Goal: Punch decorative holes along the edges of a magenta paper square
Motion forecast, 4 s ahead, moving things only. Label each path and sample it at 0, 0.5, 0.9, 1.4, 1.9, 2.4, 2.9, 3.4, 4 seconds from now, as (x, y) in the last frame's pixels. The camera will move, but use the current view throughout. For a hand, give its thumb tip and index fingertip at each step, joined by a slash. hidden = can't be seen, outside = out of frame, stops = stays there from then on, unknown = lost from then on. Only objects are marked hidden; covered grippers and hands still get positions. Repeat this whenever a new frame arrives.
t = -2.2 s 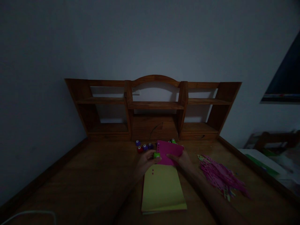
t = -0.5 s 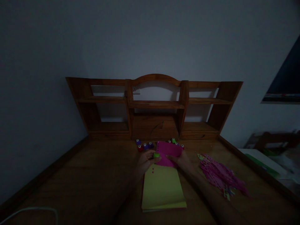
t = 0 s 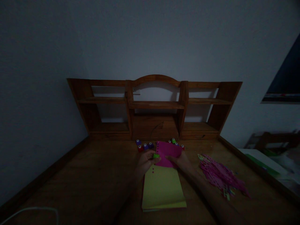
left hand: (162, 160)/(159, 155) (161, 158)/(159, 155) (162, 160)/(159, 156) (154, 150)/(155, 150) (155, 151)/(156, 150) (156, 153)/(158, 151) (160, 156)/(160, 155) (161, 159)/(160, 155) (162, 159)/(159, 155)
right hand: (168, 157)/(168, 151) (168, 156)/(168, 151) (169, 153)/(169, 150) (170, 152)/(171, 150) (171, 151)/(171, 150) (171, 151)/(172, 148) (170, 151)/(171, 150) (170, 152)/(170, 152) (168, 153)/(169, 152)

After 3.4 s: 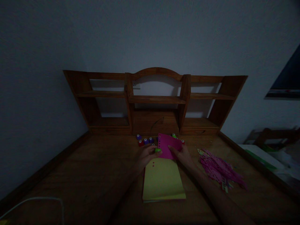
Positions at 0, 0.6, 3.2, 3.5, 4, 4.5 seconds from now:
green craft punch: (158, 151) (156, 151) (148, 145) (149, 145) (155, 147) (156, 148)
left hand: (162, 153)/(161, 149) (162, 153)/(159, 150) (145, 140)/(152, 147) (147, 139)/(152, 147) (154, 145)/(155, 145) (157, 147)/(157, 146)

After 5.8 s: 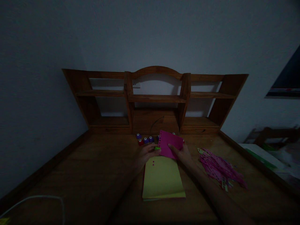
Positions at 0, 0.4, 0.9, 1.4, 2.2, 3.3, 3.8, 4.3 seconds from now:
green craft punch: (157, 148) (157, 149) (157, 152) (158, 151) (155, 147) (142, 145) (147, 145) (146, 148)
left hand: (161, 151)/(160, 146) (161, 152)/(160, 147) (162, 154)/(160, 150) (163, 153)/(160, 150) (159, 148)/(158, 144) (143, 140)/(145, 142) (153, 147)/(150, 144) (152, 150)/(151, 145)

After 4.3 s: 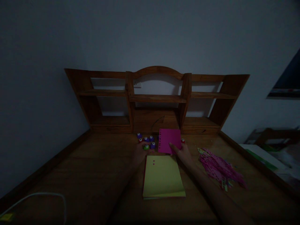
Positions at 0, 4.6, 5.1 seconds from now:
magenta paper square: (170, 141) (193, 131) (194, 131)
left hand: (152, 150)/(151, 145) (168, 138)/(170, 133) (171, 139)/(173, 136)
right hand: (171, 144)/(171, 147) (194, 135)/(190, 141) (194, 134)/(189, 142)

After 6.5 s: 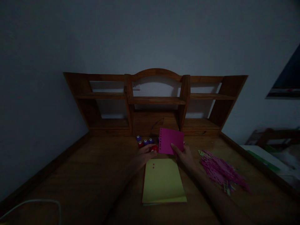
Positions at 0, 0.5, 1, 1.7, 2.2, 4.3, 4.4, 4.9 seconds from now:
red craft punch: (154, 149) (153, 146) (153, 148) (154, 150) (155, 150) (158, 156) stops
left hand: (156, 151)/(156, 146) (150, 145)/(152, 148) unknown

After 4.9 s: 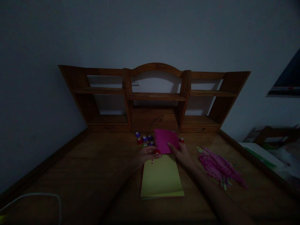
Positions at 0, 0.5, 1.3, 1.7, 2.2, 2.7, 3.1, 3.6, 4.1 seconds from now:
magenta paper square: (167, 141) (167, 141) (166, 141) (167, 141) (168, 139) (170, 138) stops
red craft punch: (157, 152) (158, 153) (158, 152) (157, 151) (155, 149) (156, 147) (155, 147) (148, 150) (148, 149)
left hand: (161, 156)/(160, 152) (161, 156)/(161, 152) (162, 156)/(160, 152) (160, 153)/(160, 151) (157, 149)/(157, 148) (159, 149)/(157, 146) (157, 145)/(157, 143) (152, 145)/(153, 146) (158, 147)/(157, 146)

